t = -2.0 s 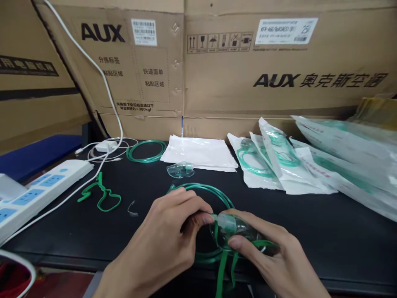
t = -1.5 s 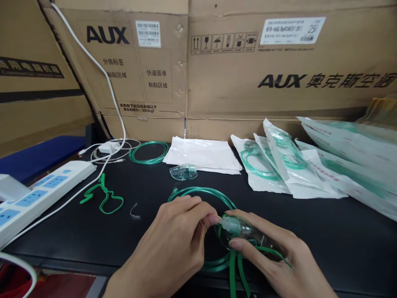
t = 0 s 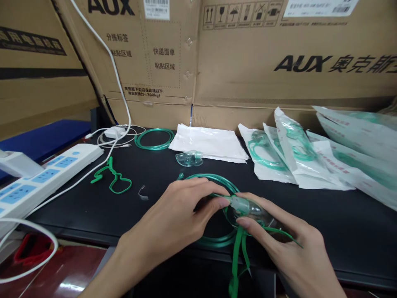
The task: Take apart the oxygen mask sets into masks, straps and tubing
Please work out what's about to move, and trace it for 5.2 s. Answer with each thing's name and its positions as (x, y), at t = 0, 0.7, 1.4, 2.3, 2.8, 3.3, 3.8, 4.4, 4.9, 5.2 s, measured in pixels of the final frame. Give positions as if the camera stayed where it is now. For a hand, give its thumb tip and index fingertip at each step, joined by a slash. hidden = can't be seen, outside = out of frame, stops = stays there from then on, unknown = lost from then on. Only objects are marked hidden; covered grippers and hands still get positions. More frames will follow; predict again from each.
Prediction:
oxygen mask with green strap and coiled tubing: (233, 215) (233, 217) (229, 215) (217, 205) (222, 205) (217, 203) (224, 203) (245, 201) (294, 222) (317, 237)
white and clear packaging bag: (208, 142) (208, 142) (208, 142) (208, 142) (208, 142) (208, 142) (208, 142) (208, 142) (209, 139) (217, 142)
left hand: (227, 199)/(234, 198) (222, 198)/(232, 205) (216, 200)/(230, 206) (188, 188)/(176, 184) (198, 187)/(198, 185) (200, 184)/(193, 188) (214, 176)/(212, 188) (241, 186)/(241, 188) (243, 157)/(240, 149) (240, 137)/(238, 132)
right hand: (236, 213)/(236, 196) (239, 218)/(234, 204) (234, 218)/(228, 202) (275, 210)/(263, 189) (241, 200)/(246, 174) (244, 189)/(242, 166) (242, 178)/(237, 169) (259, 168)/(249, 169) (329, 188)/(314, 185) (369, 195)/(338, 189)

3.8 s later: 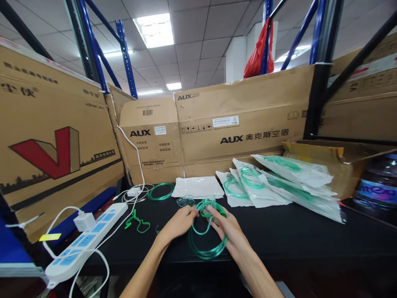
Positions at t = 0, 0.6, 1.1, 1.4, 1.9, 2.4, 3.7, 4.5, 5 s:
oxygen mask with green strap and coiled tubing: (207, 224) (217, 220) (242, 225) (248, 228) (259, 236) (254, 241) (251, 241) (234, 250) (234, 252)
white and clear packaging bag: (197, 187) (197, 187) (197, 186) (201, 187) (218, 216) (216, 215) (213, 215) (212, 197) (213, 200)
left hand: (197, 207)/(200, 218) (212, 211)/(215, 213) (216, 194)/(214, 189) (207, 183)/(206, 180) (203, 226)/(210, 223) (220, 253)/(217, 240) (220, 237)/(219, 235) (216, 203)/(220, 198) (224, 210)/(224, 203)
right hand: (210, 204)/(209, 201) (217, 198)/(214, 199) (245, 201)/(245, 202) (252, 200)/(249, 201) (252, 202)/(248, 202) (247, 206)/(242, 206) (243, 205)/(238, 206) (219, 219)/(217, 217) (220, 218)/(218, 215)

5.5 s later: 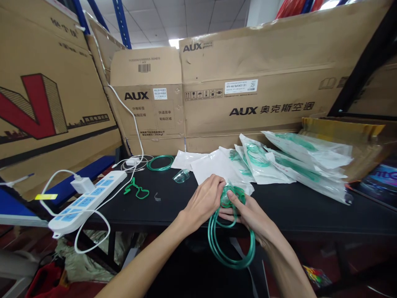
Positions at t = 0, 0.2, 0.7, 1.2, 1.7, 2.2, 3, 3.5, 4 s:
oxygen mask with green strap and coiled tubing: (231, 220) (230, 219) (228, 212) (228, 211) (226, 203) (225, 196) (226, 182) (228, 176) (223, 175)
white and clear packaging bag: (218, 171) (217, 169) (218, 169) (214, 166) (206, 165) (217, 172) (221, 172) (225, 172) (225, 176)
left hand: (223, 184)/(226, 187) (224, 187)/(226, 190) (226, 184)/(229, 180) (230, 191)/(237, 187) (226, 178)/(230, 174) (227, 182)/(229, 183) (227, 184)/(230, 175) (218, 190)/(219, 194) (235, 196)/(234, 199)
right hand: (222, 190)/(221, 187) (222, 191)/(224, 190) (222, 193)/(224, 188) (225, 190)/(231, 186) (228, 185)/(227, 181) (226, 184)/(224, 184) (228, 189)/(235, 193) (231, 185)/(239, 189) (226, 182)/(225, 182)

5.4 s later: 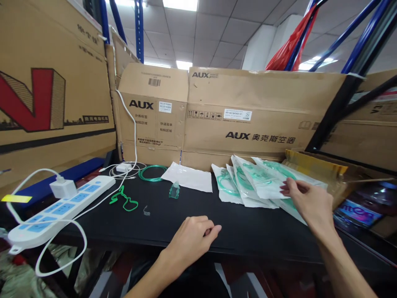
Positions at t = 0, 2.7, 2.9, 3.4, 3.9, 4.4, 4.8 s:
clear green oxygen mask without strap: (174, 190) (174, 190) (174, 190) (180, 209) (185, 212) (184, 215) (183, 218)
small metal nose clip: (146, 211) (146, 211) (146, 211) (161, 207) (175, 210) (177, 212) (175, 215)
left hand: (217, 226)/(211, 240) (148, 194)/(143, 196) (139, 206)/(141, 205) (160, 205)/(160, 209) (174, 209)/(174, 211) (176, 214)/(178, 211) (176, 216)/(177, 211)

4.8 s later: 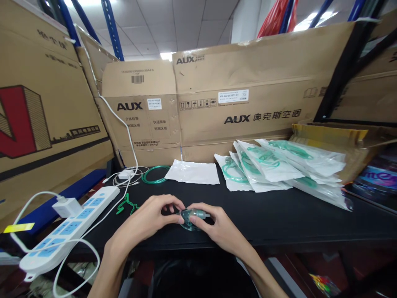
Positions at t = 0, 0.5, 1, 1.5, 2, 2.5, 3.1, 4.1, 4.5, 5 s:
clear green oxygen mask without strap: (193, 218) (195, 218) (204, 204) (201, 208) (203, 208) (203, 209) (204, 210) (202, 217) (202, 215) (201, 218)
small metal nose clip: (184, 216) (186, 215) (195, 198) (195, 208) (199, 213) (199, 213) (201, 213) (200, 215) (202, 212) (202, 219)
left hand: (184, 217)/(185, 211) (187, 216)/(188, 212) (196, 194)/(192, 205) (193, 206)/(196, 214) (195, 210)/(199, 206) (193, 210)/(198, 210) (196, 212)/(199, 215) (187, 202)/(195, 210) (191, 203)/(200, 214) (191, 206)/(197, 218)
right hand: (191, 215)/(185, 212) (193, 215)/(186, 212) (200, 206)/(199, 199) (201, 206)/(196, 197) (199, 210)/(200, 206) (198, 212)/(200, 211) (199, 214)/(201, 212) (205, 201)/(202, 214) (207, 198)/(203, 210) (204, 203)/(200, 215)

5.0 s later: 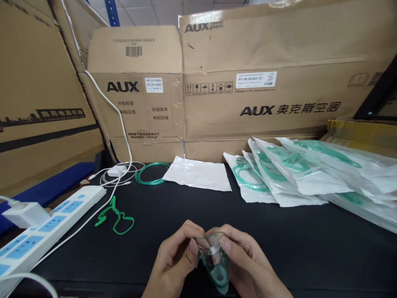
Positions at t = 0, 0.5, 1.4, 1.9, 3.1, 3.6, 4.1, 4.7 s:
clear green oxygen mask without strap: (214, 260) (214, 270) (213, 274) (210, 264) (219, 259) (215, 238) (215, 242) (230, 231)
small metal nose clip: (212, 250) (210, 261) (211, 274) (209, 270) (217, 249) (208, 240) (207, 244) (218, 226)
left hand: (199, 237)/(207, 255) (200, 244)/(207, 266) (203, 249)/(208, 275) (212, 262)/(205, 261) (206, 261)/(212, 241) (214, 257)/(218, 248) (206, 234)/(207, 254) (187, 206)/(183, 216)
right hand: (220, 235)/(213, 254) (221, 246)/(219, 269) (215, 251)/(214, 269) (214, 251)/(211, 271) (221, 232)/(218, 250) (213, 247)/(209, 223) (214, 242)/(205, 219) (218, 232)/(213, 212)

